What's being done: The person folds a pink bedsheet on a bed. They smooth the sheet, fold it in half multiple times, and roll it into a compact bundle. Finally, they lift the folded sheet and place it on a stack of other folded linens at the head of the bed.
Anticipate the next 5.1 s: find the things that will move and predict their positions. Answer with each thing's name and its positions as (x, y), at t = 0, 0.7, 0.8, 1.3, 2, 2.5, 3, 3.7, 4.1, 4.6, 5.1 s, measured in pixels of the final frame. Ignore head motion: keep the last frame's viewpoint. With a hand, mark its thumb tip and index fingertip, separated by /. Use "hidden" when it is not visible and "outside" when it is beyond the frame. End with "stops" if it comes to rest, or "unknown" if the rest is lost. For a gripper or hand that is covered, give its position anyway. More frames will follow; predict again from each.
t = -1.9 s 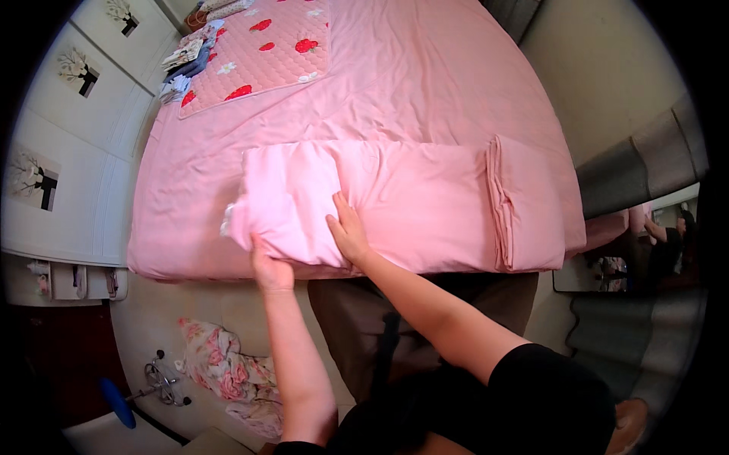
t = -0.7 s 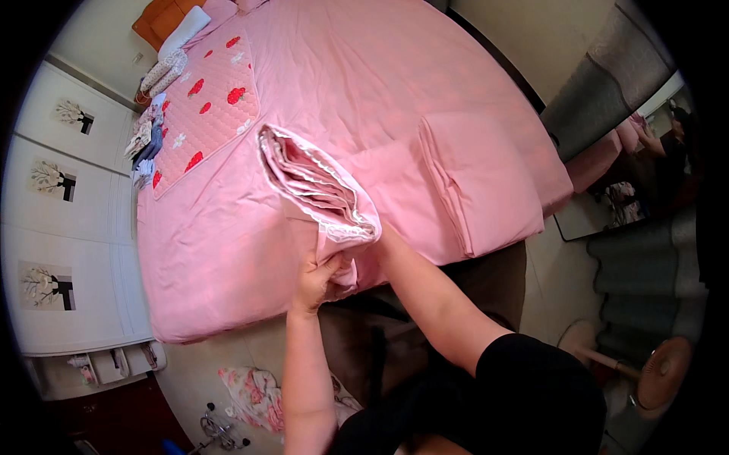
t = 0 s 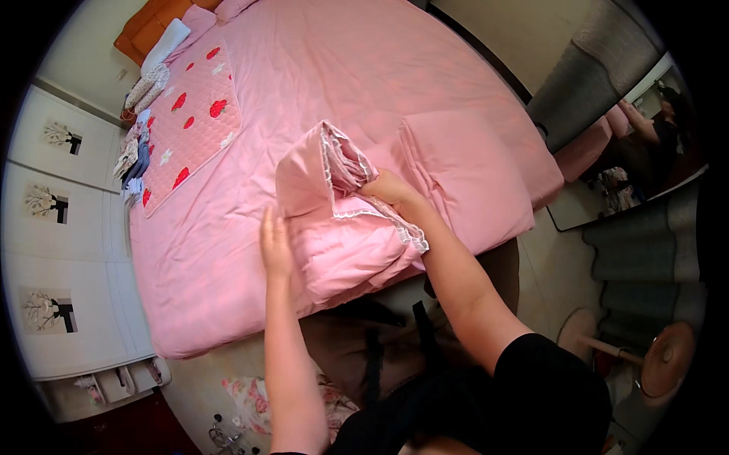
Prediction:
pink folded bedsheet: (387, 210) (402, 199) (400, 200) (401, 200) (403, 210) (401, 205) stops
left hand: (290, 221)/(284, 204) (372, 260)/(353, 217) (372, 263)/(353, 219) (364, 271)/(350, 229) (359, 275)/(340, 235) (366, 268)/(338, 235) (367, 265)/(341, 239) (377, 273)/(362, 242) (360, 261)/(345, 235) (346, 244)/(323, 225) (355, 254)/(334, 232)
right hand: (351, 192)/(344, 181) (379, 174)/(382, 160) (375, 169)/(380, 156) (289, 181)/(303, 168) (291, 191)/(299, 187) (292, 215)/(285, 190) (296, 217)/(292, 190) (362, 186)/(361, 158) (374, 230)/(373, 200) (386, 265)/(390, 232) (301, 235)/(294, 205)

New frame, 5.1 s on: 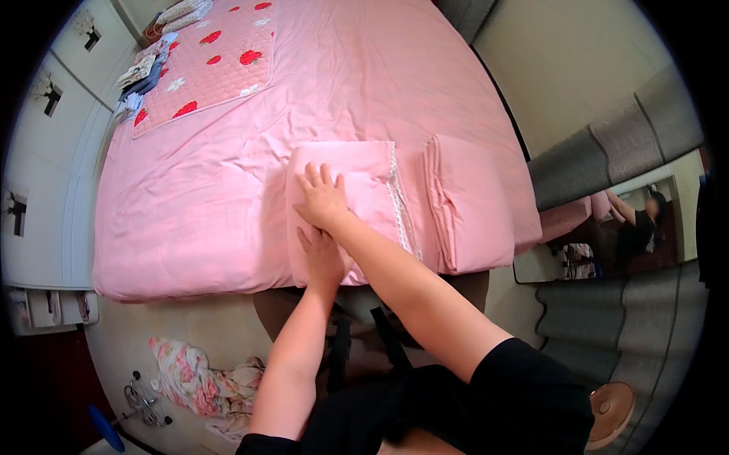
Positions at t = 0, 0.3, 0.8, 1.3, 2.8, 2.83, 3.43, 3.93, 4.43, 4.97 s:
left hand: (346, 243)/(334, 216) (352, 243)/(340, 220) (361, 245)/(347, 218) (363, 244)/(348, 216) (349, 236)/(336, 209) (354, 237)/(343, 209) (407, 241)/(385, 210) (421, 232)/(381, 201) (430, 236)/(390, 197) (420, 237)/(390, 199)
right hand: (299, 207)/(302, 176) (297, 204)/(307, 175) (314, 180)/(331, 156) (365, 188)/(370, 163) (400, 227)/(403, 201) (411, 221)/(415, 194) (419, 233)/(420, 212) (489, 224)/(490, 228) (510, 210)/(489, 207) (490, 209)/(471, 192)

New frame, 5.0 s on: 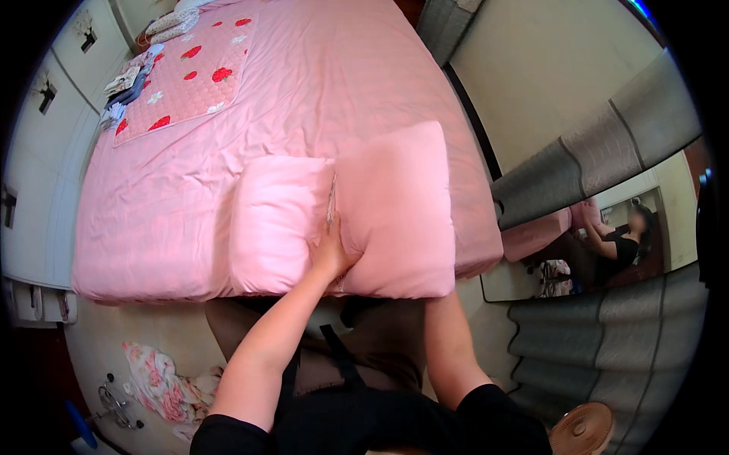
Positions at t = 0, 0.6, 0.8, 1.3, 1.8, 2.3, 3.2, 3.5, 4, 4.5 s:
pink folded bedsheet: (347, 222) (289, 209) (275, 210) (264, 213) (266, 206) (265, 214) (265, 214) (274, 214) (282, 217) (290, 215)
left hand: (361, 252)/(332, 214) (222, 237)/(244, 219) (256, 282)/(230, 231) (227, 266)/(226, 248) (198, 241)/(183, 219) (255, 244)/(234, 219) (247, 239)/(229, 215) (236, 221)/(223, 219) (233, 228)/(246, 234) (259, 238)/(263, 243)
right hand: (429, 223)/(412, 206) (291, 194)/(293, 170) (280, 199)/(282, 171) (232, 214)/(230, 193) (223, 234)/(222, 203) (247, 197)/(252, 169) (257, 238)/(257, 208) (316, 238)/(328, 232) (326, 200)/(321, 213) (313, 234)/(333, 205)

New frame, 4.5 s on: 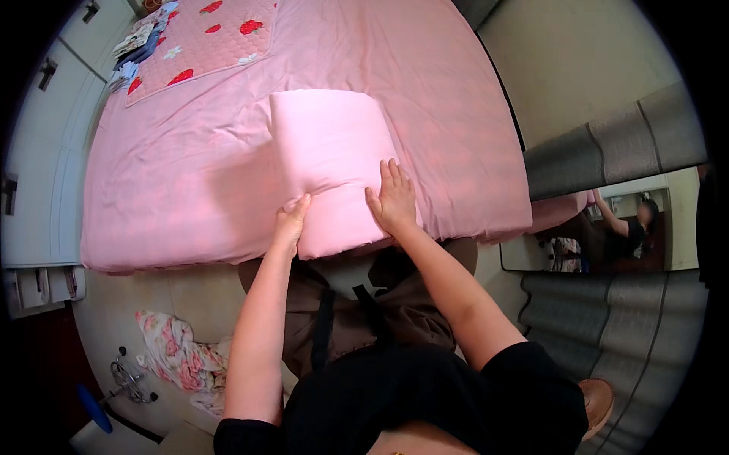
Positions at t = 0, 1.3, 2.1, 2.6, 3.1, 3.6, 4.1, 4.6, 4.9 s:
pink folded bedsheet: (342, 171) (334, 173) (399, 158) (360, 167) (350, 171) (346, 177) (346, 171) (347, 181) (349, 185)
left hand: (309, 195)/(307, 200) (336, 228)/(321, 222) (363, 163)/(366, 157) (390, 215)/(400, 199) (337, 223)/(328, 197) (321, 235)/(298, 213) (335, 238)/(312, 219) (326, 257)/(317, 251) (312, 250)/(306, 246)
right hand: (366, 191)/(387, 163) (288, 154)/(279, 124) (430, 129)/(424, 136) (381, 204)/(363, 200) (414, 153)/(417, 149) (408, 164)/(413, 160) (407, 154)/(418, 161) (417, 160)/(422, 165) (426, 186)/(421, 177)

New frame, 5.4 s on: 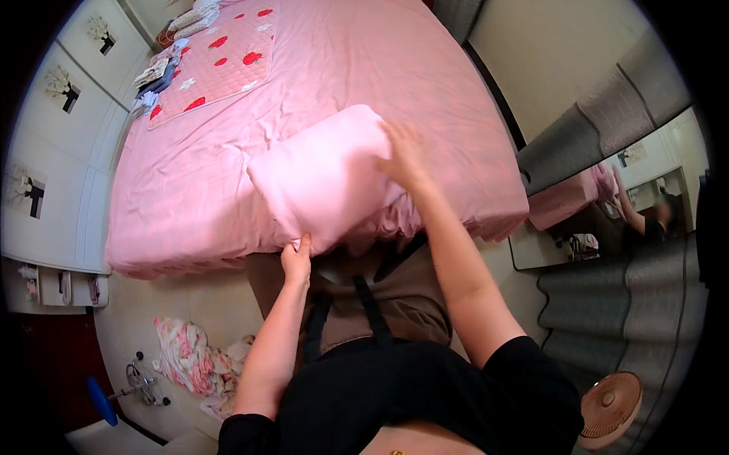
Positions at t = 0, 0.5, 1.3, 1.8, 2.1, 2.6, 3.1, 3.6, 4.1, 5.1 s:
left hand: (307, 233)/(306, 240) (314, 188)/(295, 170) (321, 192)/(297, 169) (302, 186)/(285, 165) (318, 190)/(314, 166) (318, 217)/(313, 189) (316, 198)/(306, 172) (310, 165)/(292, 149) unknown
right hand: (373, 158)/(380, 123) (305, 197)/(302, 166) (387, 155)/(395, 162) (382, 167)/(397, 171) (371, 167)/(360, 149) (360, 196)/(363, 161) (309, 196)/(306, 163) (316, 167)/(318, 146) (335, 141)/(346, 127) (326, 198)/(320, 165)

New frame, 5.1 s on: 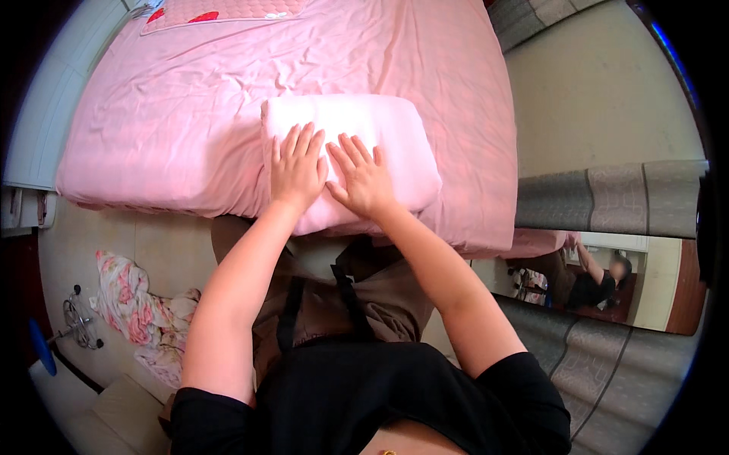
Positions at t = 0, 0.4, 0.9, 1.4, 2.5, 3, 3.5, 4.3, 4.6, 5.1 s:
left hand: (320, 159)/(319, 131) (314, 197)/(311, 162) (297, 183)/(267, 158) (279, 187)/(267, 189) (328, 187)/(325, 149) (324, 179)/(328, 145) (324, 179)/(326, 147) (320, 185)/(326, 149) (321, 182)/(328, 148) (325, 172)/(326, 142)
right hand: (329, 184)/(333, 145) (328, 202)/(333, 163) (417, 171)/(434, 161) (409, 181)/(420, 185) (364, 187)/(392, 163) (346, 171)/(373, 142) (330, 170)/(357, 146) (363, 168)/(387, 150) (365, 171)/(389, 151) (339, 144)/(354, 124)

